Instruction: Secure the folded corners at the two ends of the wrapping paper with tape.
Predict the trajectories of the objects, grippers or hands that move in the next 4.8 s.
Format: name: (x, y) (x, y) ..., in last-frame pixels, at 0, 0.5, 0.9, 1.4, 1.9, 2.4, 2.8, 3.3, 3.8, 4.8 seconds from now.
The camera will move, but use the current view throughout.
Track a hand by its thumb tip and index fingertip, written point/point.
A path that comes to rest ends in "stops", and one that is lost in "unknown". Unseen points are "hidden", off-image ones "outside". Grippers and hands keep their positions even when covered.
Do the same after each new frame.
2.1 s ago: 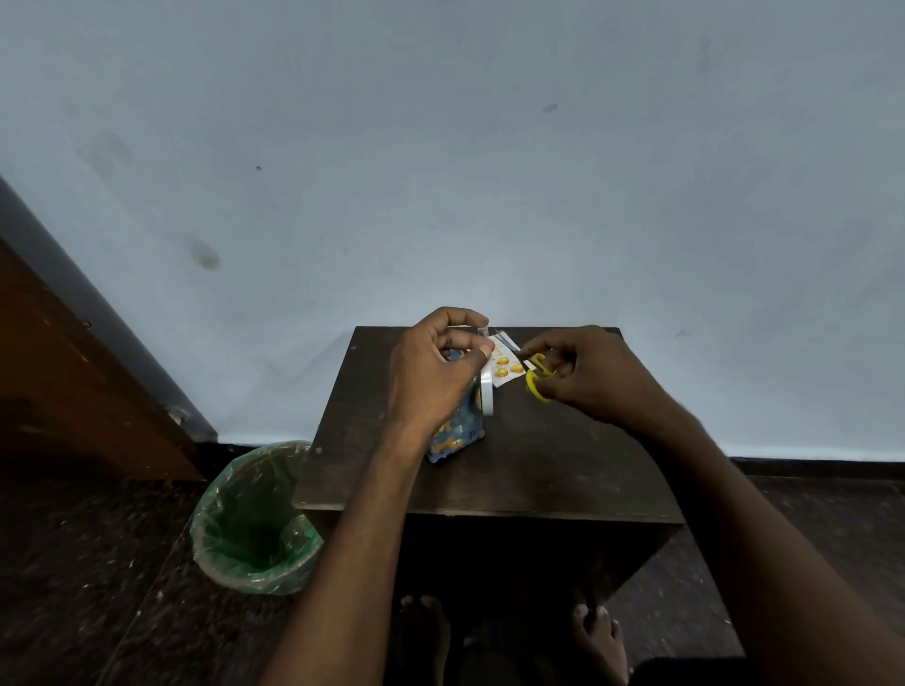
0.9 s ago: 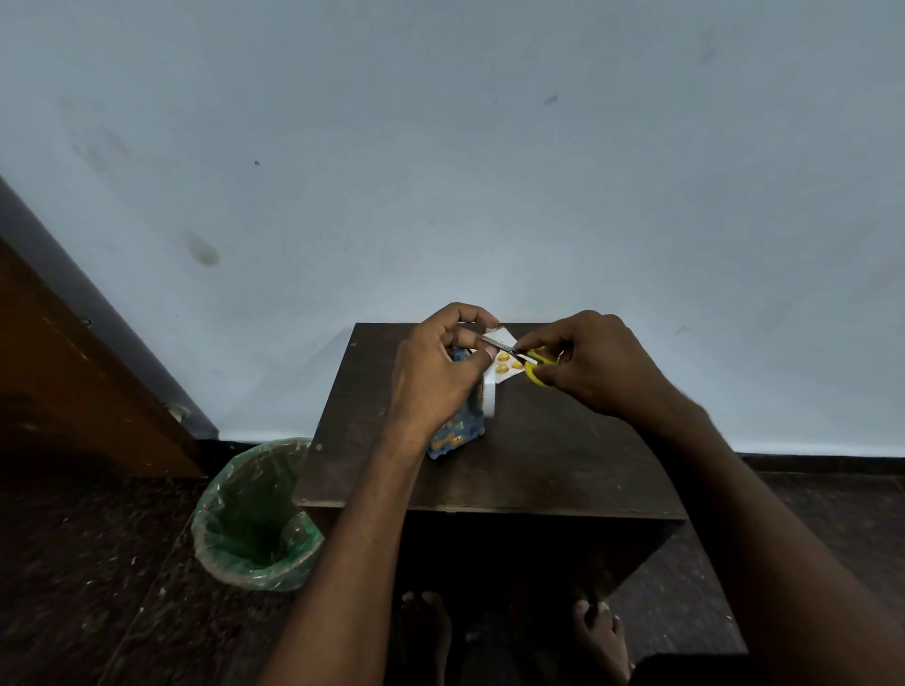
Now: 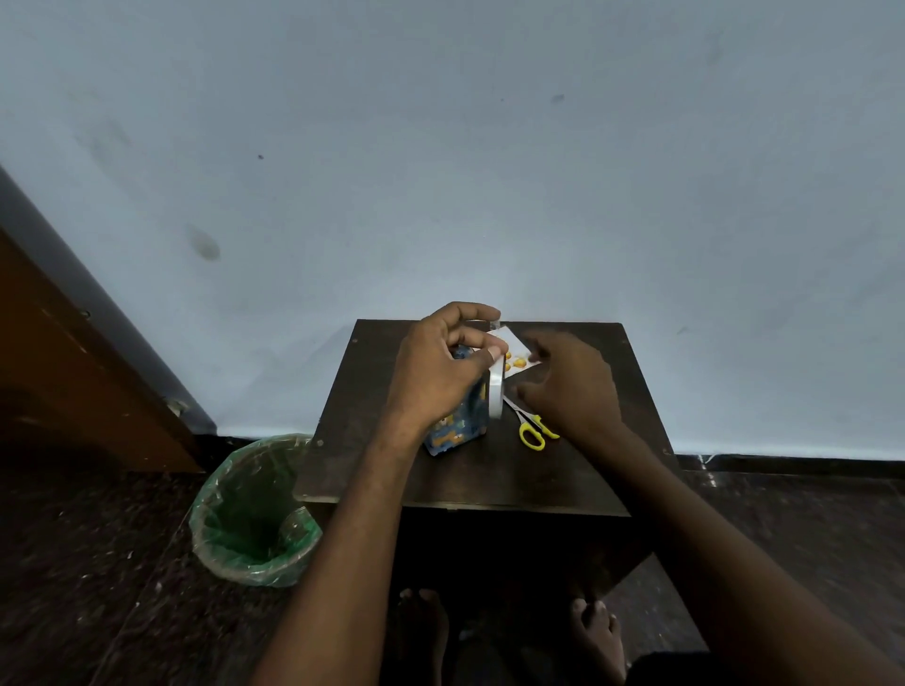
box wrapped in blue patterned paper: (460, 416) (458, 418) (458, 415) (454, 404) (454, 404) (450, 403) (448, 402) (445, 398) (445, 392) (439, 391)
roll of clear tape: (496, 386) (493, 385) (506, 369) (531, 372) (535, 377) (528, 382) (551, 379) stops
left hand: (498, 347)/(493, 315) (499, 338)/(467, 301) (496, 333)/(468, 302) (481, 370)/(450, 292) (489, 387)/(463, 291) (455, 379)/(476, 335) (458, 378)/(470, 331) (440, 366)/(456, 327) (439, 398)/(434, 340) (425, 341)/(434, 365)
right hand: (520, 385)/(516, 347) (508, 353)/(496, 344) (525, 355)/(506, 341) (546, 359)/(539, 353) (553, 353)/(539, 354) (552, 403)/(549, 406) (493, 343)/(477, 345) (469, 349)/(466, 358) (472, 352)/(468, 361) (456, 371)/(455, 384)

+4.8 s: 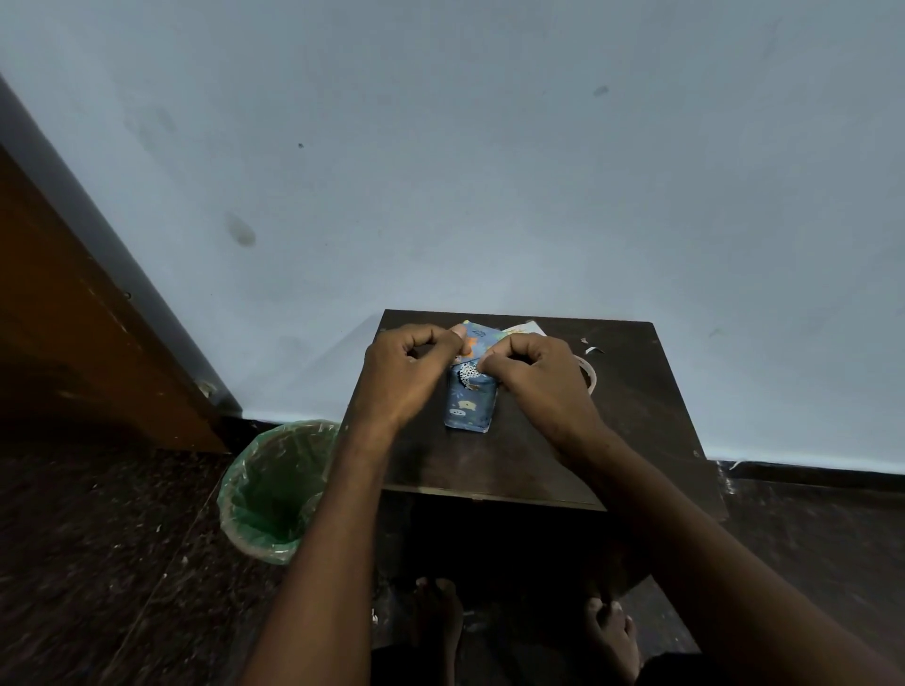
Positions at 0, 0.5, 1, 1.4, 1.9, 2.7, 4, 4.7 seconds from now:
box wrapped in blue patterned paper: (471, 382) (470, 383) (471, 378) (471, 377) (468, 378) (464, 382) (465, 380) (506, 349)
left hand: (458, 331)/(466, 356) (464, 344)/(467, 349) (457, 343)/(466, 344) (458, 341)/(464, 349) (456, 346)/(457, 357) (461, 348)/(456, 354) (435, 361)/(455, 330) (464, 327)/(488, 325)
right hand: (488, 363)/(487, 376) (479, 366)/(482, 373) (471, 376)/(486, 355) (495, 354)/(486, 350) (498, 363)/(487, 358) (498, 374)/(468, 366) (489, 388)/(472, 358) (536, 327)/(519, 339)

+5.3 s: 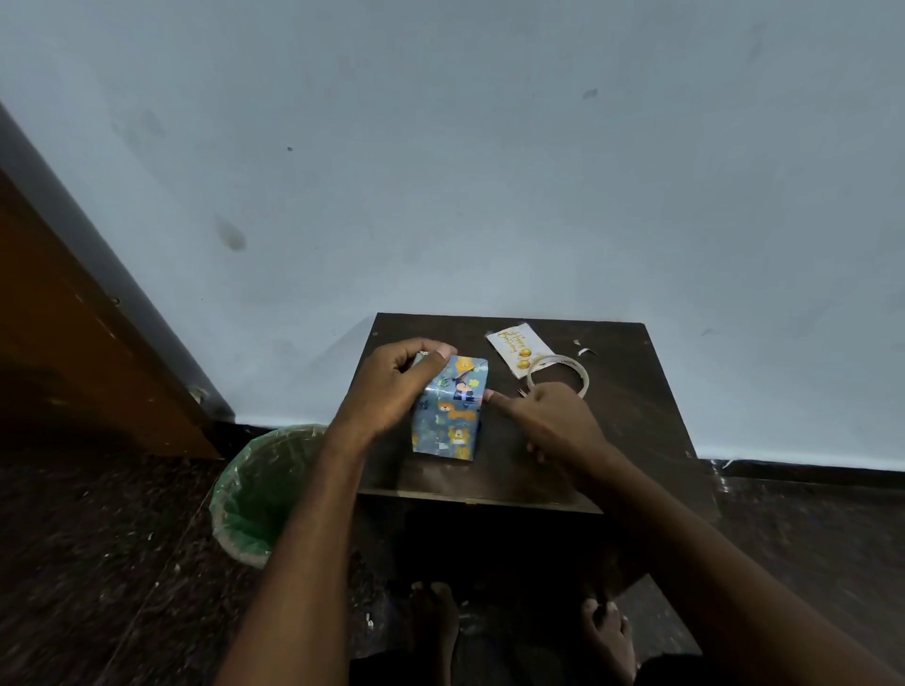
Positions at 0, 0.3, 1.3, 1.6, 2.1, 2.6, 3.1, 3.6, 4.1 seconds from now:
box wrapped in blue patterned paper: (451, 406) (455, 401) (484, 401) (484, 403) (483, 405) (484, 400) (489, 394) (493, 388) (496, 385)
left hand: (442, 348)/(453, 358) (436, 323)/(430, 371) (477, 374)/(486, 350) (478, 369)/(485, 352) (470, 370)/(479, 353) (467, 393)/(483, 343) (476, 387)/(478, 331) (486, 402)/(477, 320) (484, 411)/(479, 317)
right hand: (487, 385)/(518, 427) (475, 400)/(475, 340) (497, 378)/(496, 342) (504, 375)/(491, 360) (503, 371)/(495, 361) (506, 357)/(499, 362) (516, 348)/(507, 353) (523, 341)/(512, 349) (529, 340)/(517, 347)

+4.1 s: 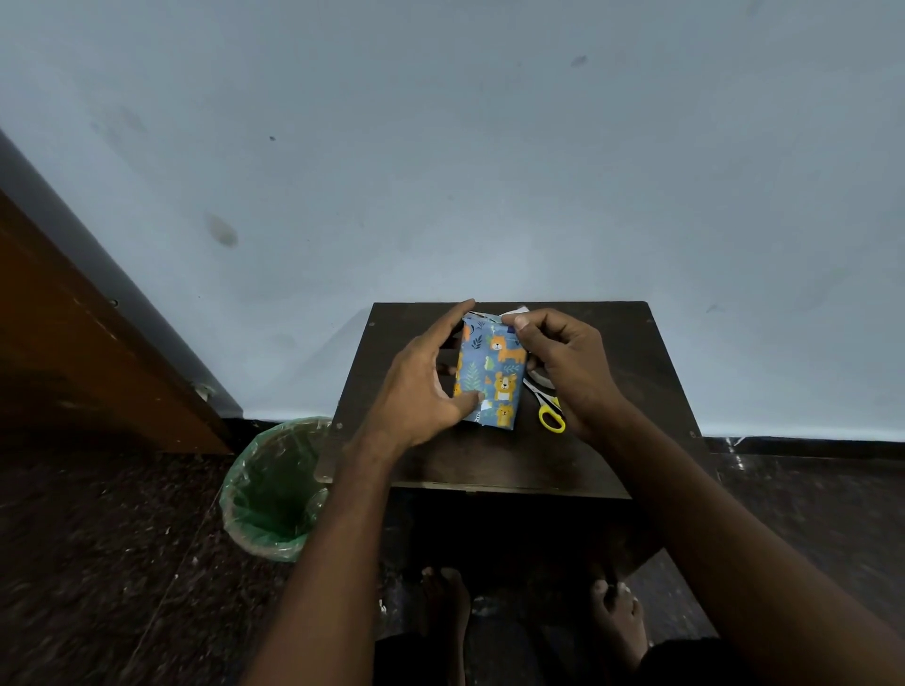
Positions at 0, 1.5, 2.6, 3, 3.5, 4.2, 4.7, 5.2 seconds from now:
box wrapped in blue patterned paper: (491, 372) (486, 385) (462, 375) (460, 388) (465, 385) (472, 408) (474, 397) (478, 402)
roll of clear tape: (573, 359) (573, 359) (573, 359) (573, 359) (547, 365) (512, 354) (516, 350) (520, 363)
left hand: (479, 399)/(471, 303) (479, 399)/(470, 337) (470, 382)/(463, 332) (466, 349)/(466, 329) (453, 333)/(477, 318) (496, 328)/(512, 296) (508, 337)/(509, 324) (507, 326)/(507, 322)
right hand: (523, 324)/(512, 332) (483, 370)/(490, 336) (484, 357)/(483, 349) (480, 357)/(475, 338) (545, 354)/(546, 360) (518, 332)/(506, 342) (519, 342)/(515, 338) (514, 346)/(516, 332)

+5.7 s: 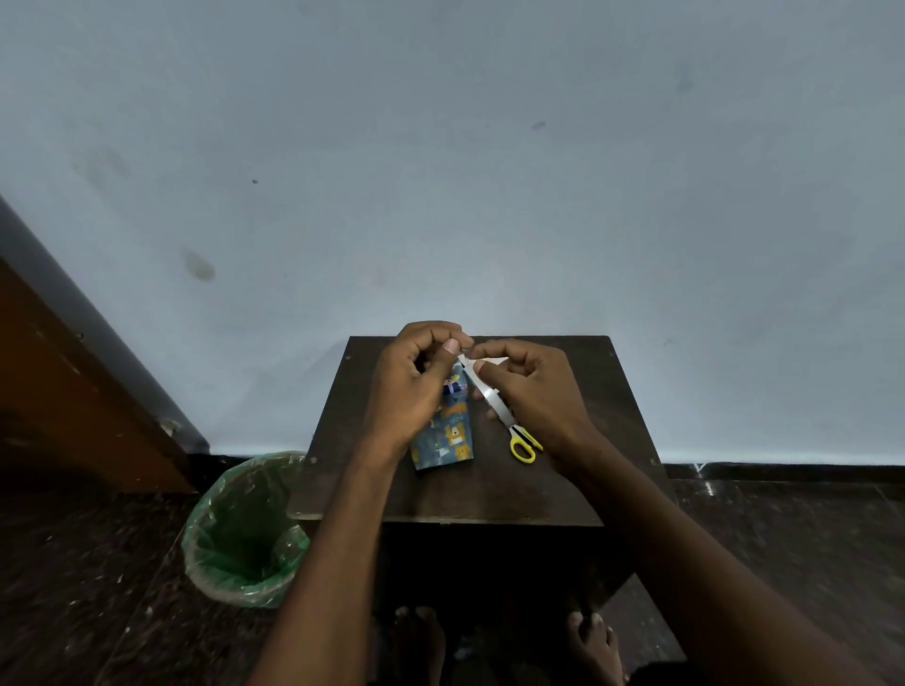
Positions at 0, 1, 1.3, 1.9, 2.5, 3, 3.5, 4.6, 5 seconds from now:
roll of clear tape: (489, 393) (490, 408) (478, 406) (444, 409) (474, 399) (475, 402) (451, 397) (474, 395) (477, 395)
left hand: (448, 341)/(468, 342) (456, 350)/(467, 345) (453, 341)/(461, 337) (459, 350)/(454, 338) (456, 351)/(462, 329) (468, 358)/(464, 335) (459, 341)/(456, 334) (467, 361)/(465, 332) (466, 371)/(467, 337)
right hand: (484, 363)/(472, 361) (479, 371)/(468, 378) (471, 356)/(451, 373) (462, 360)/(451, 376) (478, 352)/(460, 378) (484, 357)/(460, 364) (479, 369)/(455, 369) (496, 386)/(483, 374) (520, 438)/(525, 425)

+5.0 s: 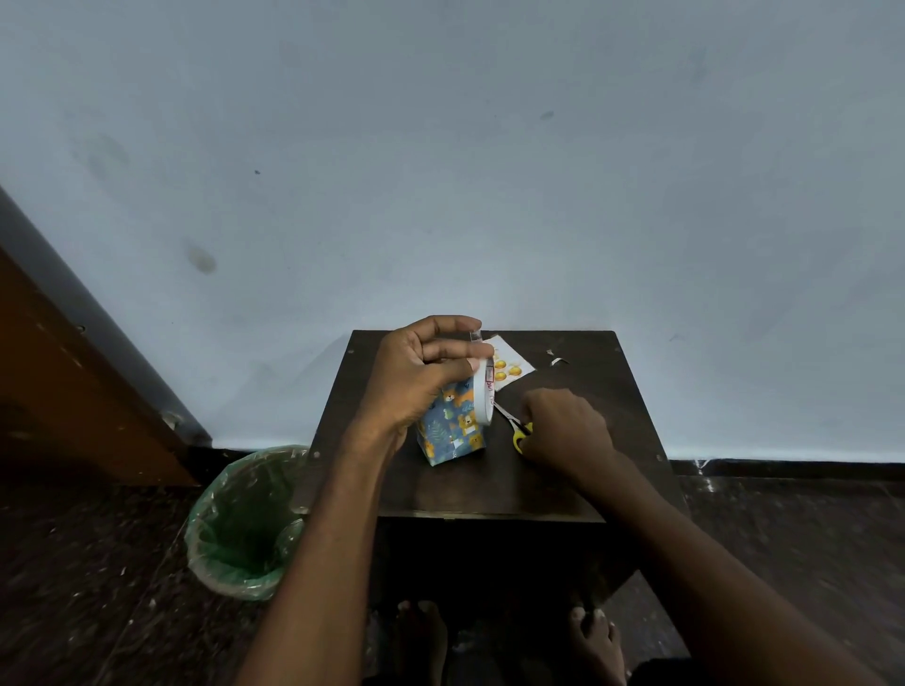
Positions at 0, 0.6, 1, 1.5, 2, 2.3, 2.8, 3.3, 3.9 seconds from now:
yellow-handled scissors: (519, 429) (531, 397) (529, 365) (526, 372) (523, 368) (521, 367) (526, 413) (520, 431) (520, 431)
roll of clear tape: (484, 390) (483, 391) (484, 394) (485, 396) (486, 400) (486, 399) (485, 398) (488, 413) (494, 377)
left hand: (472, 366)/(474, 331) (473, 358)/(476, 332) (474, 356)/(475, 331) (474, 364)/(479, 335) (477, 369)/(482, 338) (479, 366)/(471, 319) (484, 360)/(474, 319) (490, 372)/(481, 333) (486, 349)/(457, 311)
right hand: (526, 434)/(531, 421) (548, 419)/(532, 398) (545, 379)/(526, 359) (536, 387)/(518, 364) (531, 379)/(513, 359) (531, 385)/(515, 355) (537, 421)/(533, 410) (491, 382)/(475, 366) (503, 367)/(500, 358)

